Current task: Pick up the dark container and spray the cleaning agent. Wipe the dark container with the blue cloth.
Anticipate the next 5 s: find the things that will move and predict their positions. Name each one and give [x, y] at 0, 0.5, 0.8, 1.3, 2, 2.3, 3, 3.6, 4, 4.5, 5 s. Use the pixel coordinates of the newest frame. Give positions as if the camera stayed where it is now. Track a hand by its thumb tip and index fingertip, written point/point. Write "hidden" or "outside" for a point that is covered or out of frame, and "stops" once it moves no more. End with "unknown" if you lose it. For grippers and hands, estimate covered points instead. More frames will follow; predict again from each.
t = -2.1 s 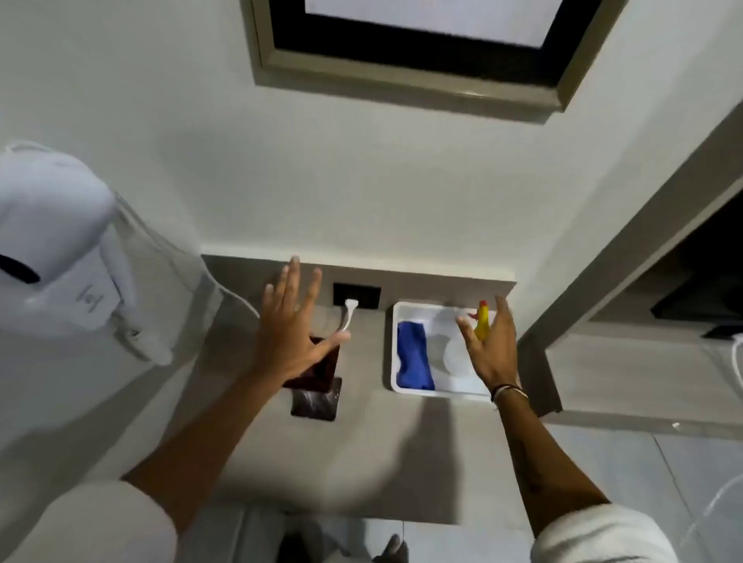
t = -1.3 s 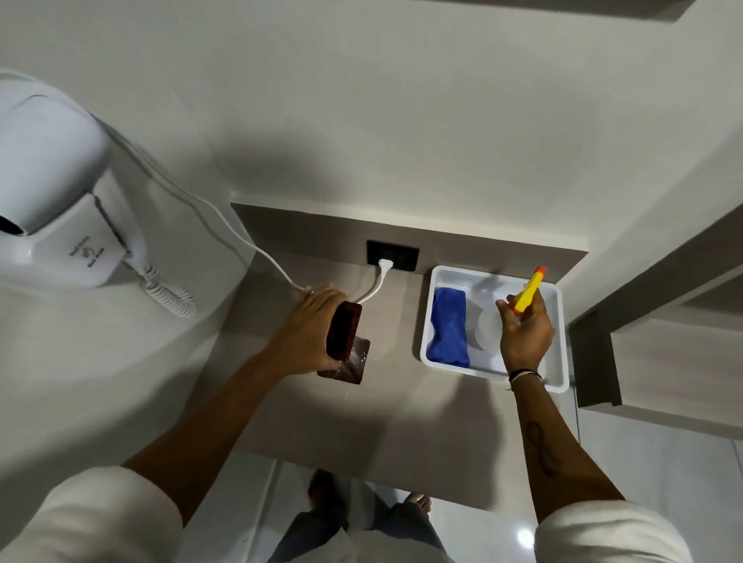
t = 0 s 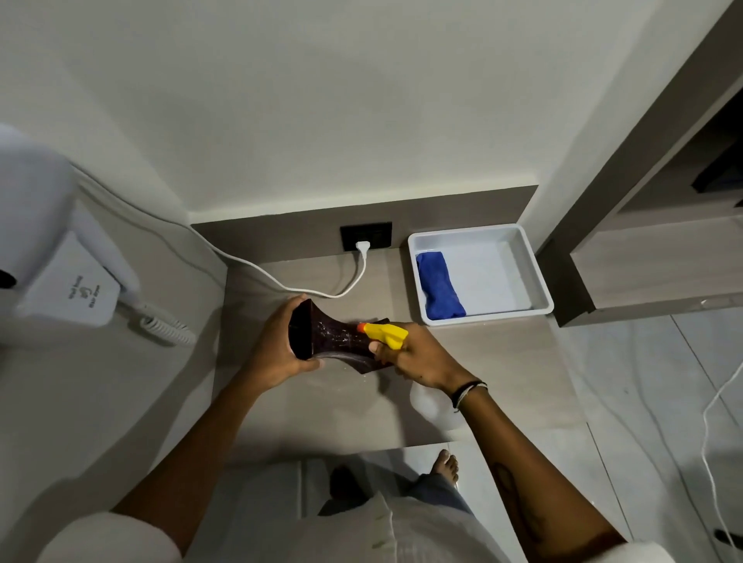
dark red hourglass-shaped vase: [337, 337] [340, 339] [336, 355] [331, 357] [333, 356] [336, 354] [340, 350] [337, 345] [334, 344] [337, 344] [352, 339]
spray bottle with yellow trigger head: [420, 375] [446, 380] [434, 403] [410, 405] [407, 407] [425, 396] [432, 400] [414, 397] [415, 385] [473, 369] [495, 265]
left hand: [325, 366]/[308, 300] [327, 365]/[312, 310] [320, 339]/[300, 331] [318, 358]/[296, 322] [317, 346]/[299, 340] [316, 345]/[297, 341] [331, 389]/[299, 311] [328, 356]/[301, 324] [324, 336]/[298, 332] [336, 346]/[307, 307] [356, 358]/[351, 296]
right hand: [373, 344]/[364, 328] [401, 351]/[413, 353] [393, 356]/[394, 357] [359, 369]/[361, 354] [359, 375]/[354, 356] [368, 373]/[371, 360] [387, 365]/[398, 368] [366, 365]/[370, 353] [358, 364]/[364, 354] [446, 339]/[447, 332] [491, 241]/[505, 216]

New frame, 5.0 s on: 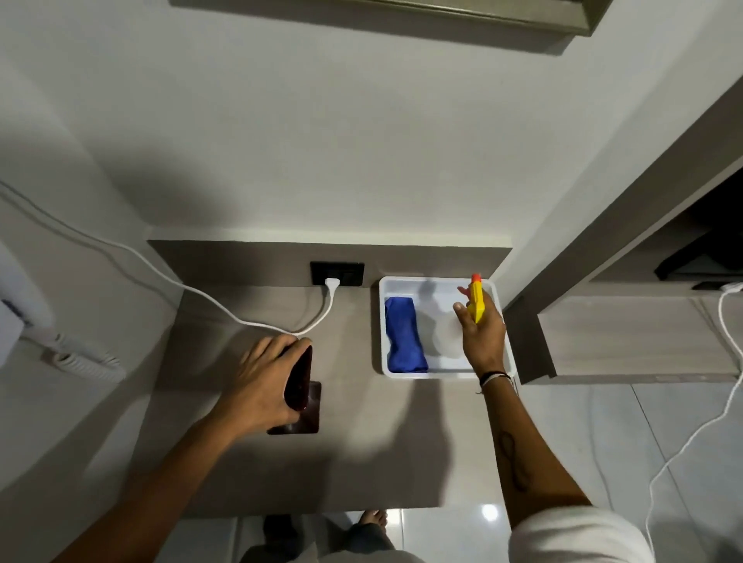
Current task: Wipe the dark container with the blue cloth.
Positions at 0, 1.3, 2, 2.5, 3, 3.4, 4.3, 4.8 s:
dark red hourglass-shaped vase: [301, 392] [304, 394] [282, 412] [284, 408] [272, 410] [278, 419] [272, 411] [285, 412]
blue cloth: [404, 335] [397, 330] [248, 420] [267, 414] [320, 403] [342, 441] [312, 396] [281, 399]
left hand: [302, 415]/[307, 343] [302, 427]/[304, 350] [247, 444]/[257, 375] [246, 444]/[254, 372] [244, 447]/[251, 371] [258, 405]/[245, 362] [250, 448]/[242, 385] [254, 445]/[239, 381]
right hand: [459, 303]/[477, 278] [389, 336]/[398, 309] [260, 451]/[260, 382] [281, 447]/[282, 382] [330, 436]/[328, 390] [341, 420]/[343, 403] [314, 449]/[319, 386] [286, 454]/[286, 391]

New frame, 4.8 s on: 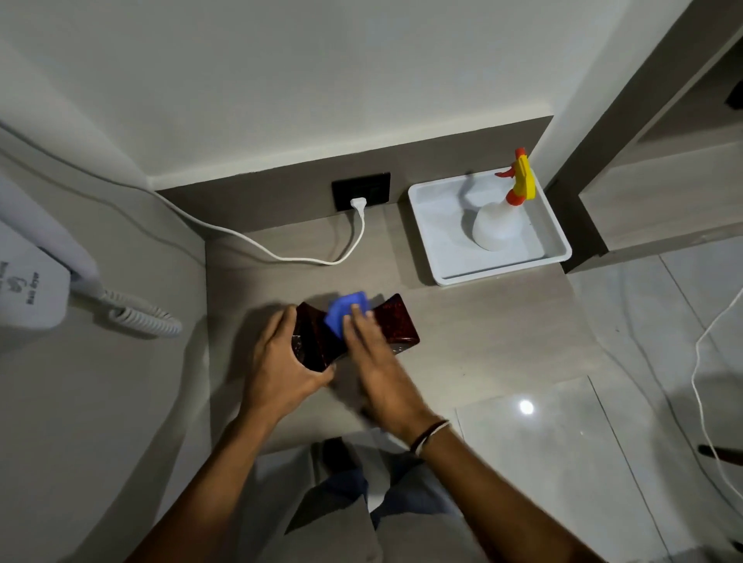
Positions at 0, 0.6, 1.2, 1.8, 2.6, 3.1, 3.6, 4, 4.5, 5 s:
dark red hourglass-shaped vase: [352, 333] [353, 333] [358, 321] [347, 329] [353, 327] [354, 334] [366, 331] [367, 332] [365, 332] [369, 316]
blue cloth: [347, 319] [417, 343] [414, 325] [387, 310] [351, 318] [416, 346] [330, 331] [326, 329] [357, 313] [468, 284]
left hand: [332, 368]/[297, 313] [331, 314]/[316, 301] [338, 358]/[309, 280] [329, 363]/[311, 309] [325, 361]/[306, 310] [340, 321]/[295, 278] [332, 356]/[321, 307] [329, 361]/[318, 312] [335, 368]/[319, 313] [376, 360]/[346, 286]
right hand: [365, 371]/[351, 311] [429, 334]/[422, 297] [430, 324]/[442, 286] [403, 359]/[393, 305] [365, 374]/[356, 311] [427, 345]/[419, 307] [350, 391]/[338, 322] [334, 385]/[334, 319] [366, 371]/[363, 311] [490, 294]/[480, 251]

